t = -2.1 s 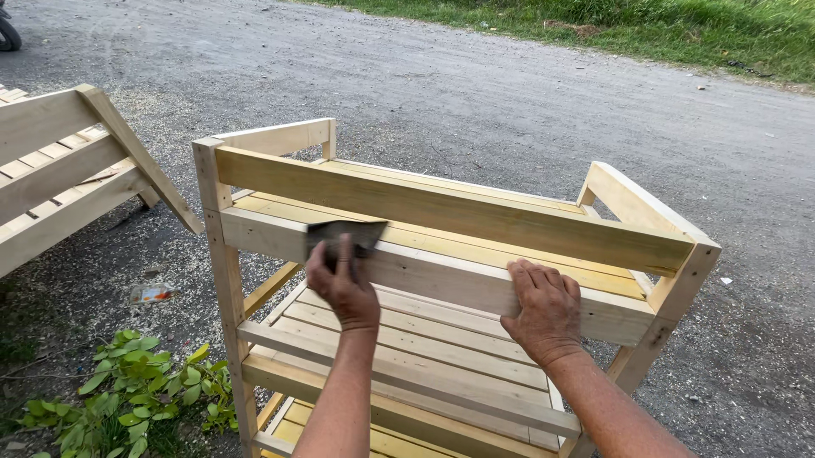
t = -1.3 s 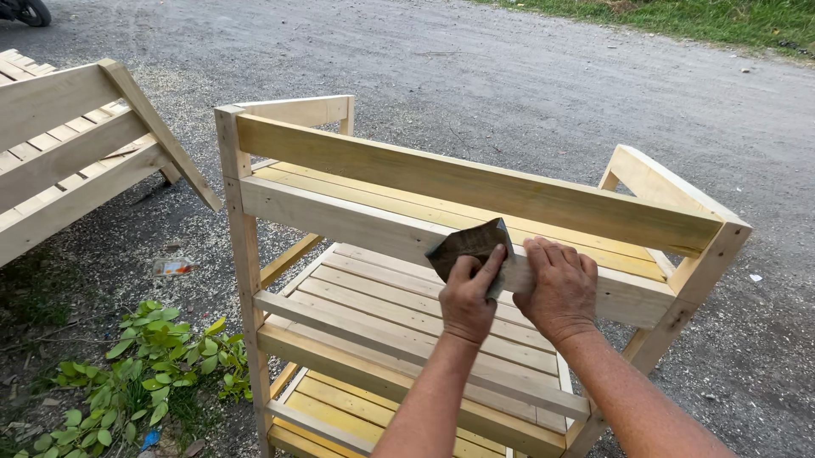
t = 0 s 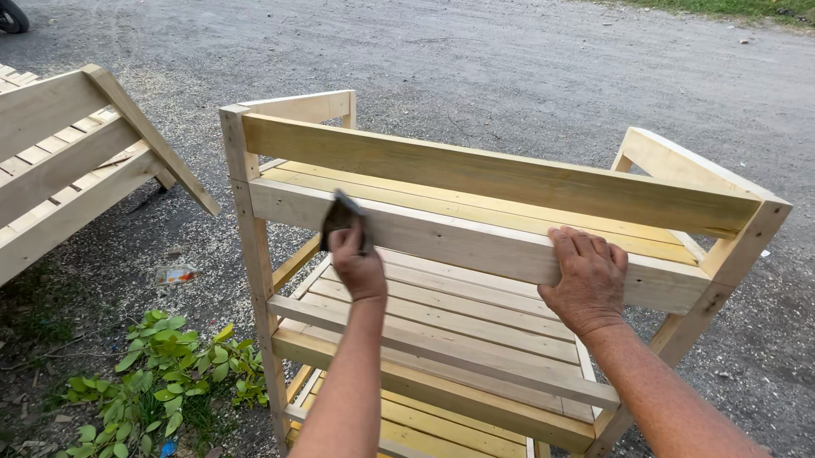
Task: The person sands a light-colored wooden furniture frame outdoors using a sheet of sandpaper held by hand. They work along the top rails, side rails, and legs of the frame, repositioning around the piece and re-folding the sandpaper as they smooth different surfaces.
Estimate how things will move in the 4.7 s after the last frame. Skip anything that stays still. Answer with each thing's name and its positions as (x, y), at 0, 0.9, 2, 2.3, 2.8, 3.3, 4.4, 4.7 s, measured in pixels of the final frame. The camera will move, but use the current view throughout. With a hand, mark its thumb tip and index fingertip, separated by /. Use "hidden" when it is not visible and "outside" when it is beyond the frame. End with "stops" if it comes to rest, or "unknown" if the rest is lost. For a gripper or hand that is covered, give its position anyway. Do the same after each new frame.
dark sandpaper sheet: (343, 221) (396, 240) (347, 210) (235, 206) (263, 189) (392, 316) (417, 282) (338, 277)
left hand: (374, 235)/(366, 211) (403, 263)/(411, 235) (363, 230)/(363, 202) (267, 200)/(256, 183) (297, 194)/(301, 172) (391, 327)/(393, 322) (431, 295)/(430, 278) (355, 290)/(368, 282)
right hand: (546, 282)/(551, 234) (452, 264)/(447, 226) (422, 239)/(435, 214) (420, 234)/(435, 211) (441, 214)/(448, 191) (412, 313)/(436, 303) (445, 272)/(464, 286) (458, 277)/(472, 290)

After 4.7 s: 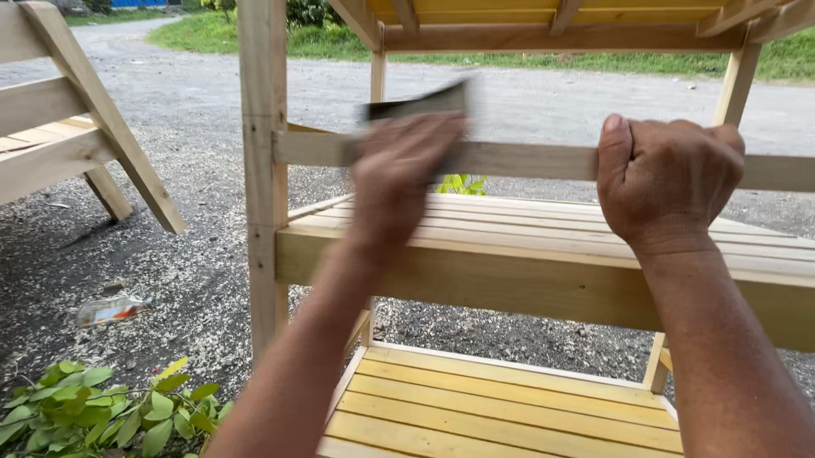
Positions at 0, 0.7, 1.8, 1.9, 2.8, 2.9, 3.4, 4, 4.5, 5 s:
dark sandpaper sheet: (414, 121) (397, 151) (524, 211) (536, 179) (550, 208) (600, 191) (794, 194) outside outside outside
left hand: (444, 145)/(469, 123) (453, 190)/(482, 163) (518, 216)/(528, 196) (501, 195)/(512, 160) (486, 170)/(469, 216) (488, 165)/(470, 210) (612, 171)/(563, 223) (587, 181)/(546, 222) (581, 188)/(539, 223) (591, 193)/(543, 223)
right hand: (612, 120)/(620, 165) (635, 140)/(638, 186) (530, 241)/(532, 195) (538, 177)/(544, 153) (504, 263)/(512, 209) (585, 268)/(582, 212) (764, 275)/(757, 210) (777, 255)/(786, 205) outside outside

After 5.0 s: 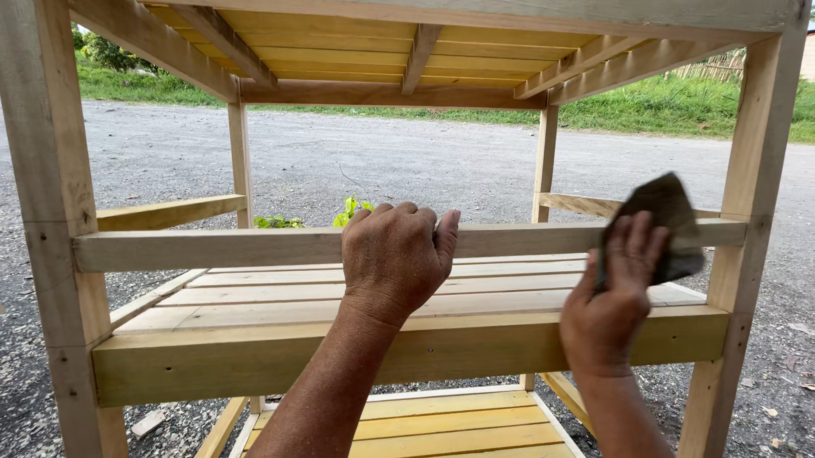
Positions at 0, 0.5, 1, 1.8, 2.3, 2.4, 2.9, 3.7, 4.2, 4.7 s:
dark sandpaper sheet: (655, 232) (637, 265) (664, 259) (563, 276) (595, 222) (583, 222) (574, 224) (751, 206) (740, 214) (789, 135)
left hand: (454, 215)/(423, 244) (450, 213)/(420, 240) (447, 216)/(417, 244) (451, 209)/(423, 240) (452, 211)/(422, 240) (453, 208)/(423, 237) (456, 204)/(427, 234) (463, 204)/(439, 239) (511, 215)/(486, 250) (588, 239)/(542, 248)
right hand: (604, 253)/(628, 221) (654, 262)/(645, 252) (685, 262)/(677, 249) (605, 274)/(601, 265) (533, 243)/(554, 201) (528, 263)/(534, 218) (541, 248)/(549, 246) (685, 216)/(705, 184) (721, 243)/(730, 209) (746, 181)/(756, 149)

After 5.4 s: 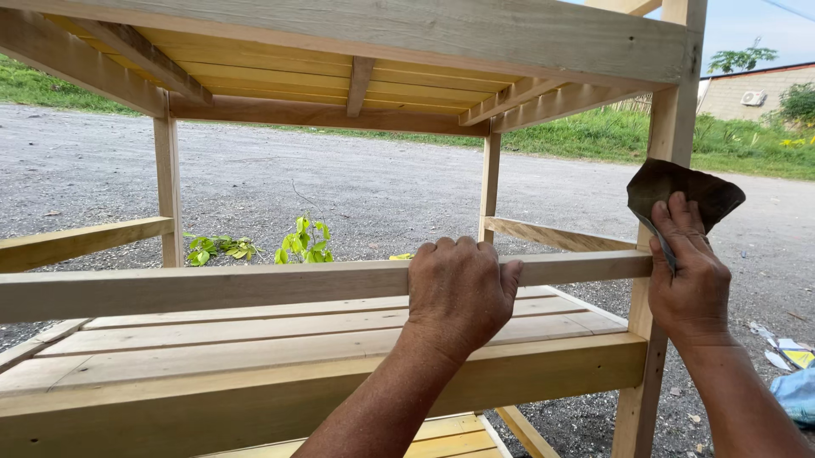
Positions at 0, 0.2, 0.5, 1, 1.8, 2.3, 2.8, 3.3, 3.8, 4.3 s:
dark sandpaper sheet: (683, 201) (687, 129) (656, 200) (634, 210) (648, 193) (647, 194) (652, 149) (639, 163) (646, 193) (665, 186)
left hand: (518, 265)/(477, 278) (515, 268)/(473, 280) (518, 268)/(475, 281) (512, 264)/(472, 282) (517, 281)/(493, 284) (604, 313)/(565, 289) (602, 274)/(600, 270) (621, 318)/(633, 314) (587, 262)/(539, 250) (586, 281)/(527, 299)
right hand: (653, 232)/(658, 200) (653, 171)/(652, 138) (665, 227)/(640, 210) (651, 236)/(627, 227) (657, 218)/(631, 199) (651, 215)/(633, 197) (656, 185)/(634, 167) (641, 193)/(623, 178) (623, 225)/(629, 185) (643, 209)/(652, 170)

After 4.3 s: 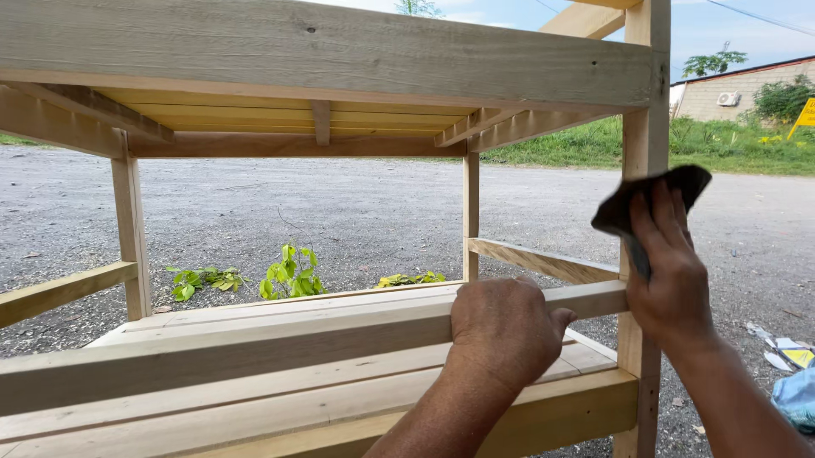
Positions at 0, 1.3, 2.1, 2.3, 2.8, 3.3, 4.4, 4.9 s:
dark sandpaper sheet: (649, 209) (672, 10) (669, 4) (656, 8) (600, 17) (664, 47) (324, 48) (613, 54)
left hand: (573, 320)/(512, 341) (583, 324)/(517, 335) (581, 321)/(522, 329) (582, 324)/(522, 328) (574, 317)/(520, 324) (496, 329)/(436, 345) (449, 312)/(415, 327) (459, 336)/(410, 316)
right hand: (629, 233)/(634, 192) (646, 41)/(653, 10) (665, 25)/(663, 17) (664, 20)/(656, 28) (558, 23)/outside (638, 61)/(652, 37) (340, 95)/(323, 48) (566, 76)/(570, 42)

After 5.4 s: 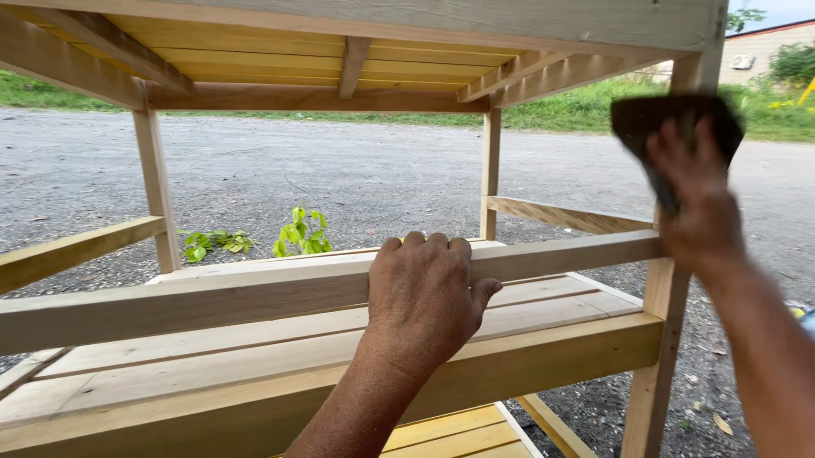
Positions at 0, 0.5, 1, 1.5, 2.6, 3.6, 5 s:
dark sandpaper sheet: (675, 134) (690, 240) (677, 282) (673, 315) (579, 300) (641, 293) (514, 336)
left hand: (495, 292)/(449, 280) (507, 290)/(492, 230) (512, 290)/(489, 227) (506, 294)/(491, 227) (525, 334)/(527, 251) (452, 337)/(444, 310) (245, 384)/(243, 350)
right hand: (658, 179)/(649, 139) (666, 284)/(673, 247) (650, 321)/(653, 287) (642, 351)/(657, 317) (568, 343)/(564, 308) (609, 333)/(627, 298) (516, 369)/(528, 331)

